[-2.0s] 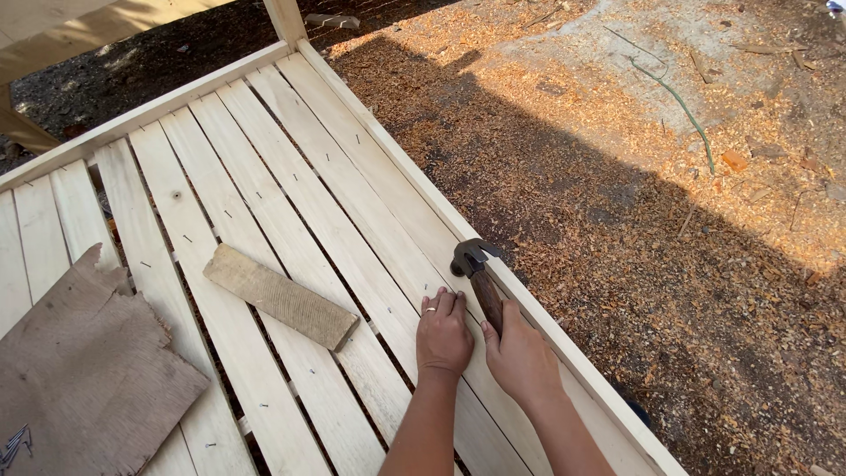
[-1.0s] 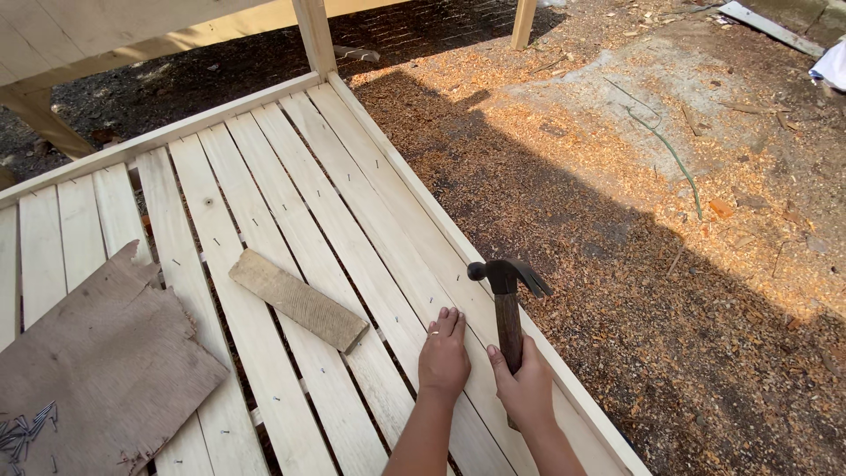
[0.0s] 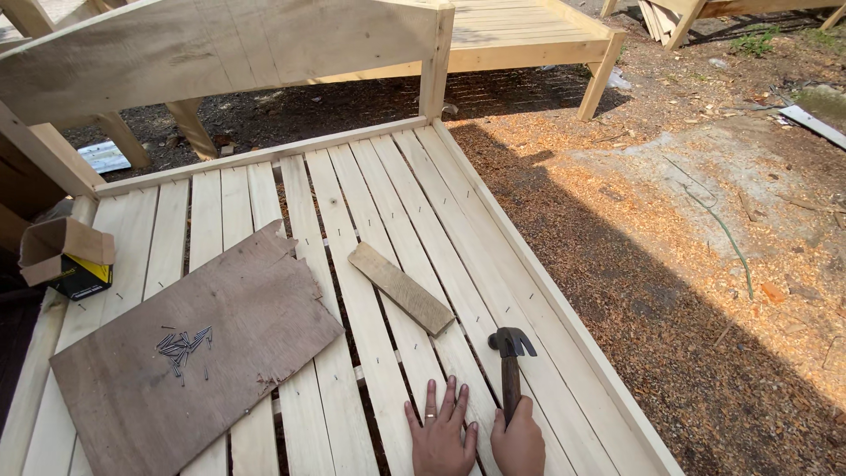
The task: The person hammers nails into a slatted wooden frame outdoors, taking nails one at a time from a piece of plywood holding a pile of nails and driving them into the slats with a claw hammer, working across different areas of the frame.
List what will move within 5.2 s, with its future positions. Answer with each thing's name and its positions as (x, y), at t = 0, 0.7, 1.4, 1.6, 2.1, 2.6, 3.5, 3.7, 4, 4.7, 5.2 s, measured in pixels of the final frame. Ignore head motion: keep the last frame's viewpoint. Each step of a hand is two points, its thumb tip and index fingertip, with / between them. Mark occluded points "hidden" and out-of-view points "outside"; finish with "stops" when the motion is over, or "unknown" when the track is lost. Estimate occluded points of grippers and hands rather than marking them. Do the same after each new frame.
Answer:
claw hammer: (510, 379) (472, 367) (477, 349) (476, 369) (509, 343) (506, 344) (535, 320) (552, 315) (542, 337) (477, 370) (461, 370)
right hand: (499, 409)/(519, 401) (467, 399)/(485, 389) (472, 382)/(488, 377) (475, 402)/(491, 394) (500, 377)/(518, 374) (501, 371)/(518, 369) (524, 349)/(540, 349) (539, 340)/(557, 344) (529, 362)/(543, 368) (471, 399)/(488, 390) (463, 403)/(474, 386)

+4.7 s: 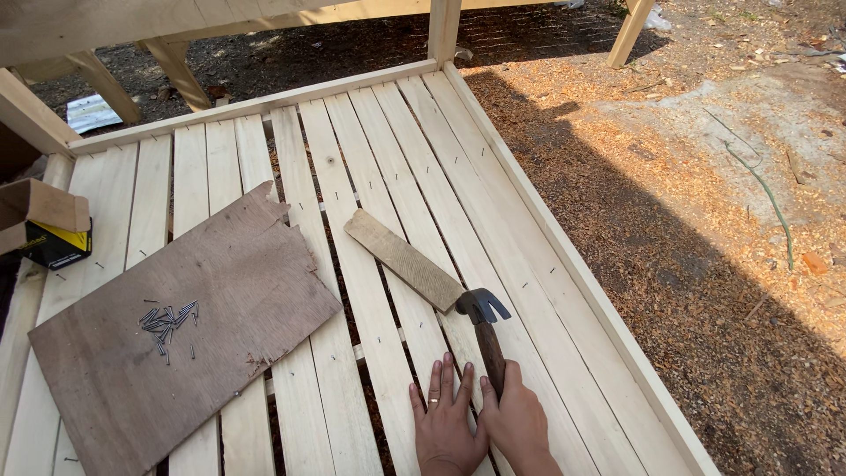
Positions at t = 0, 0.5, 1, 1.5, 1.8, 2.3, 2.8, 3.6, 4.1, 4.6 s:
claw hammer: (489, 346) (472, 346) (502, 349) (501, 337) (492, 334) (468, 362) (470, 369) stops
plywood sheet holding nails: (185, 321) (185, 321) (185, 321) (185, 321) (185, 321) (181, 320) (193, 319) (242, 278) (398, 283) (492, 309)
left hand: (486, 412)/(467, 363) (490, 418)/(466, 367) (481, 398)/(455, 355) (481, 383)/(458, 341) (412, 375)/(411, 326) (305, 347)/(293, 296) (310, 339)/(314, 310) (356, 331)/(359, 301) (487, 354)/(492, 324) (567, 394)/(575, 366)
right hand: (482, 376)/(500, 367) (473, 381)/(486, 363) (494, 379)/(516, 373) (493, 369)/(515, 365) (484, 364)/(504, 364) (460, 385)/(489, 363) (350, 319)/(362, 315) (379, 299)/(386, 288) (521, 325)/(525, 322) (600, 369)/(604, 368)

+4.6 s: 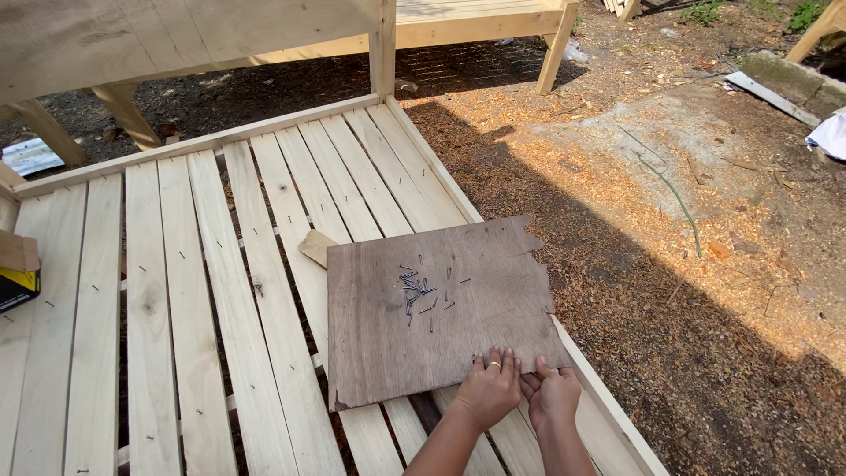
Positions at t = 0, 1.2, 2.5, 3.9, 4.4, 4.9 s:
claw hammer: (426, 410) (429, 411) (557, 403) (518, 380) (711, 394) outside
plywood sheet holding nails: (439, 311) (447, 308) (458, 315) (441, 308) stops
small metal nail: hidden hidden hidden (446, 319) (471, 187) (776, 177)
left hand: (512, 380)/(517, 354) (420, 380)/(428, 355) (457, 401)/(448, 352) (446, 324)/(450, 318) (485, 193)/(488, 196) outside/(787, 113)
right hand: (541, 357)/(545, 355) (417, 423)/(439, 398) (569, 441)/(566, 437) (487, 376)/(494, 368) (586, 257)/(587, 275) outside/(833, 200)

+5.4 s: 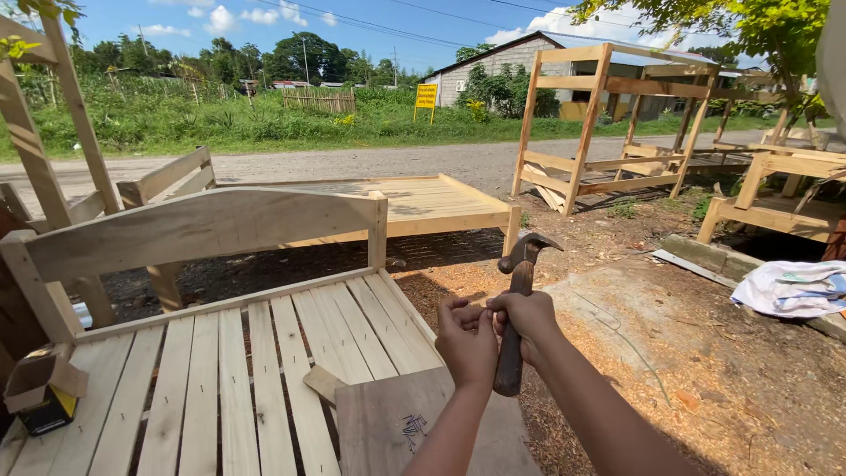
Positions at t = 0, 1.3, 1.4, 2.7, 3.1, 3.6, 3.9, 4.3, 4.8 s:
claw hammer: (517, 307) (153, 465) outside outside outside outside outside outside outside
small metal nail: (484, 309) outside outside outside outside outside outside outside outside
left hand: (490, 307)/(470, 298) outside outside outside outside outside outside outside outside
right hand: (491, 297)/(496, 298) outside outside outside outside outside outside outside outside

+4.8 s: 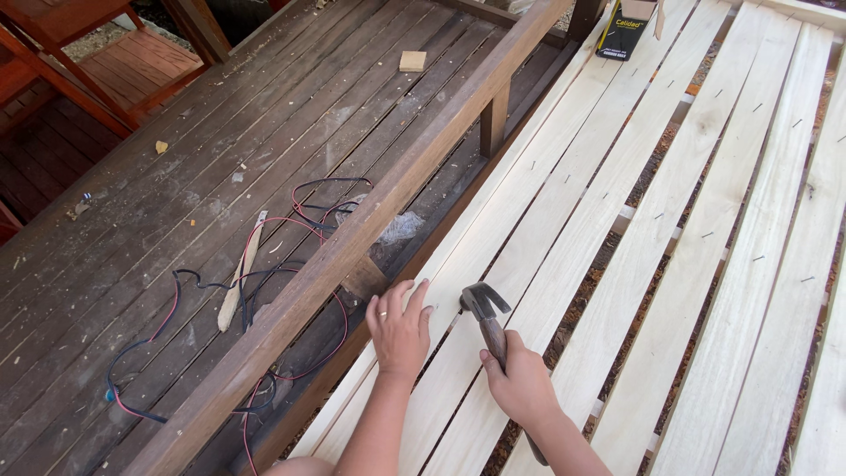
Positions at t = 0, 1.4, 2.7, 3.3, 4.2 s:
claw hammer: (500, 350) (476, 357) (473, 348) (480, 356) (463, 358)
left hand: (430, 308)/(425, 282) (414, 317)/(399, 286) (414, 315)/(398, 286) (411, 319)/(395, 290) (406, 323)/(390, 295)
right hand: (483, 353)/(498, 353) (468, 365)/(482, 362) (460, 353)/(474, 347) (465, 357)/(478, 352) (458, 374)/(476, 374)

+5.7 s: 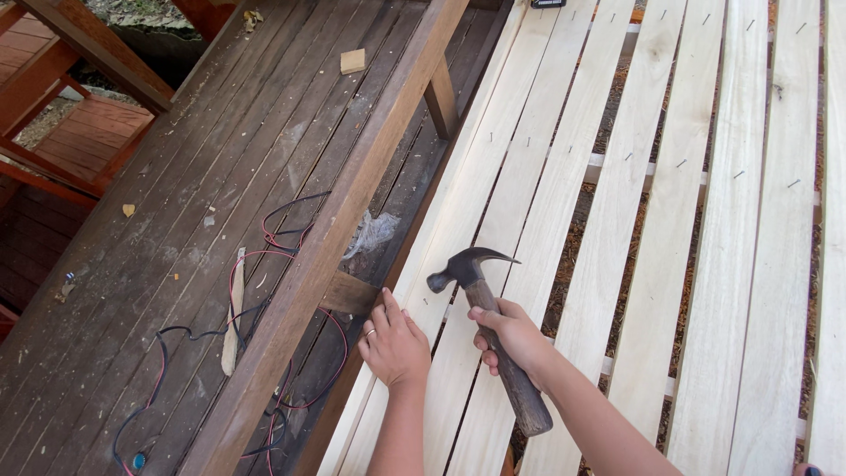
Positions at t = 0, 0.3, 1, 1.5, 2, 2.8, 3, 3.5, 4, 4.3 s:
claw hammer: (494, 333) (496, 335) (461, 325) (496, 340) (461, 316) (556, 343) (621, 332) outside outside outside
left hand: (404, 314)/(383, 290) (405, 313)/(384, 289) (405, 313)/(384, 289) (406, 312)/(385, 289) (405, 312)/(384, 288) (426, 301)/(380, 272) (526, 291)/(509, 263) (843, 317)/outside outside outside
right hand: (476, 310)/(475, 320) (480, 305)/(473, 320) (453, 338)/(471, 330) (478, 308)/(474, 324) (455, 329)/(472, 322) (534, 328)/(538, 339) (597, 313)/(598, 323) outside outside outside

